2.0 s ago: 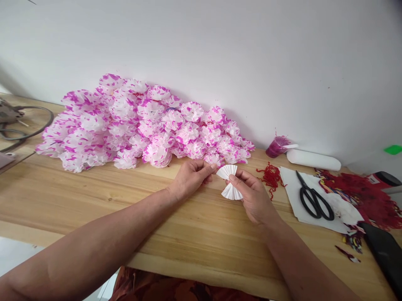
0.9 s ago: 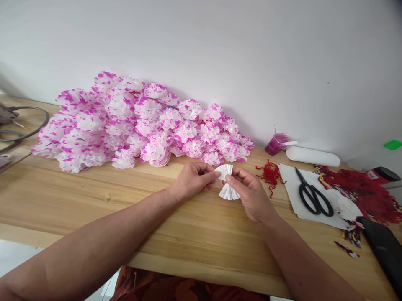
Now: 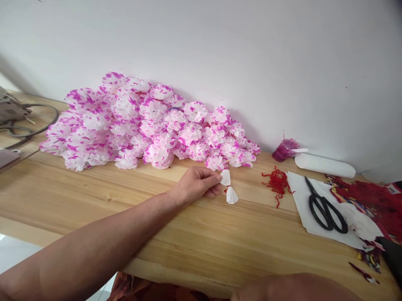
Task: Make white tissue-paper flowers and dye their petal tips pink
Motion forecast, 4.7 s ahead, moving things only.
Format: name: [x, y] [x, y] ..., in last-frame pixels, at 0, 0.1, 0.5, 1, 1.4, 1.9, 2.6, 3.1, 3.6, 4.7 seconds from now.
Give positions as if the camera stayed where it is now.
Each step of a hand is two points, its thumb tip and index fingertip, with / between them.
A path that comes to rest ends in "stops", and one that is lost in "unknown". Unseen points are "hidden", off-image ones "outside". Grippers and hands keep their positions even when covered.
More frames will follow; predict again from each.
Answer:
white pleated tissue-paper flower: [229, 186] [229, 187] [229, 191] [229, 193] [229, 192] [230, 195] [225, 193] [229, 189] [230, 191] [227, 192]
left hand: [227, 177]/[223, 187] [228, 178]/[224, 187] [228, 179]/[224, 189] [230, 180]/[227, 192] [228, 179]/[228, 191] [228, 178]/[227, 186] [219, 175]/[219, 173] [227, 185]/[219, 188] [229, 186]/[220, 189] [226, 177]/[224, 194]

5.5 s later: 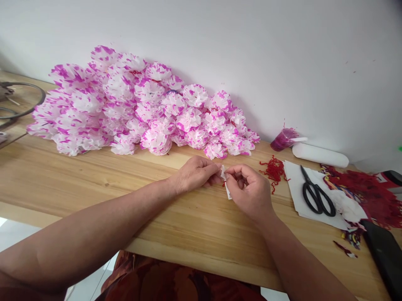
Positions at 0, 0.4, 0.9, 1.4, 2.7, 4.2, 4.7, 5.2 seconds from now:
left hand: [223, 165]/[222, 181] [222, 166]/[222, 181] [222, 166]/[223, 180] [223, 167]/[223, 181] [228, 175]/[226, 177] [226, 172]/[220, 178] [225, 166]/[226, 179] [223, 165]/[224, 181]
right hand: [228, 177]/[226, 176] [227, 177]/[226, 176] [227, 177]/[226, 178] [227, 177]/[226, 178] [230, 171]/[226, 167] [233, 174]/[233, 170] [227, 175]/[227, 174] [227, 175]/[227, 174]

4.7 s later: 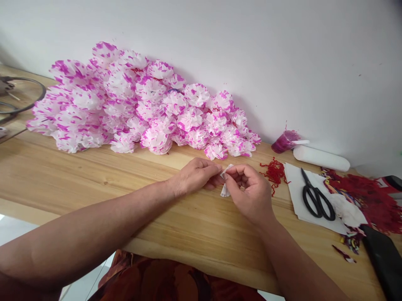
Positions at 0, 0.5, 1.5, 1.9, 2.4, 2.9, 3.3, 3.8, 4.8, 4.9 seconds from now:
left hand: [225, 167]/[226, 180] [223, 166]/[224, 182] [226, 177]/[226, 180] [225, 173]/[226, 179] [226, 173]/[224, 179] [228, 170]/[226, 175] [227, 173]/[225, 175] [230, 171]/[224, 177] [224, 175]/[222, 179] [225, 175]/[221, 180]

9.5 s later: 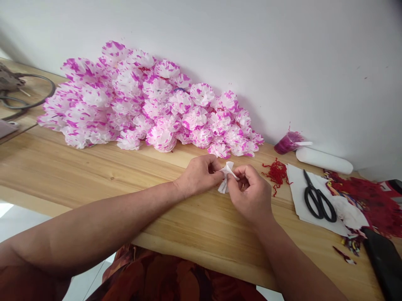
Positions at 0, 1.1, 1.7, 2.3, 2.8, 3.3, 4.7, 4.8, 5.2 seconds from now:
left hand: [224, 174]/[218, 174] [223, 170]/[219, 175] [226, 170]/[221, 174] [227, 168]/[222, 172] [231, 172]/[226, 173] stops
right hand: [230, 177]/[233, 180] [232, 172]/[234, 181] [231, 172]/[233, 179] [232, 171]/[234, 179] [235, 167]/[232, 168] [238, 164]/[238, 169] [231, 170]/[234, 175] stops

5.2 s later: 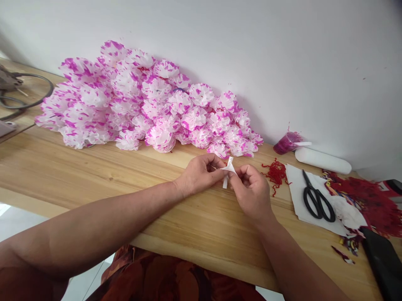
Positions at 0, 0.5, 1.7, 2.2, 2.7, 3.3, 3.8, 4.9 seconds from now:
white pleated tissue-paper flower: [228, 171] [227, 174] [227, 174] [226, 175] [225, 175] [227, 176] [227, 174] [233, 180]
right hand: [229, 173]/[233, 178] [230, 172]/[234, 178] [230, 170]/[234, 178] [228, 172]/[231, 176] [228, 173]/[233, 181] [229, 172]/[234, 181] [233, 168]/[232, 165] [233, 172]/[236, 172]

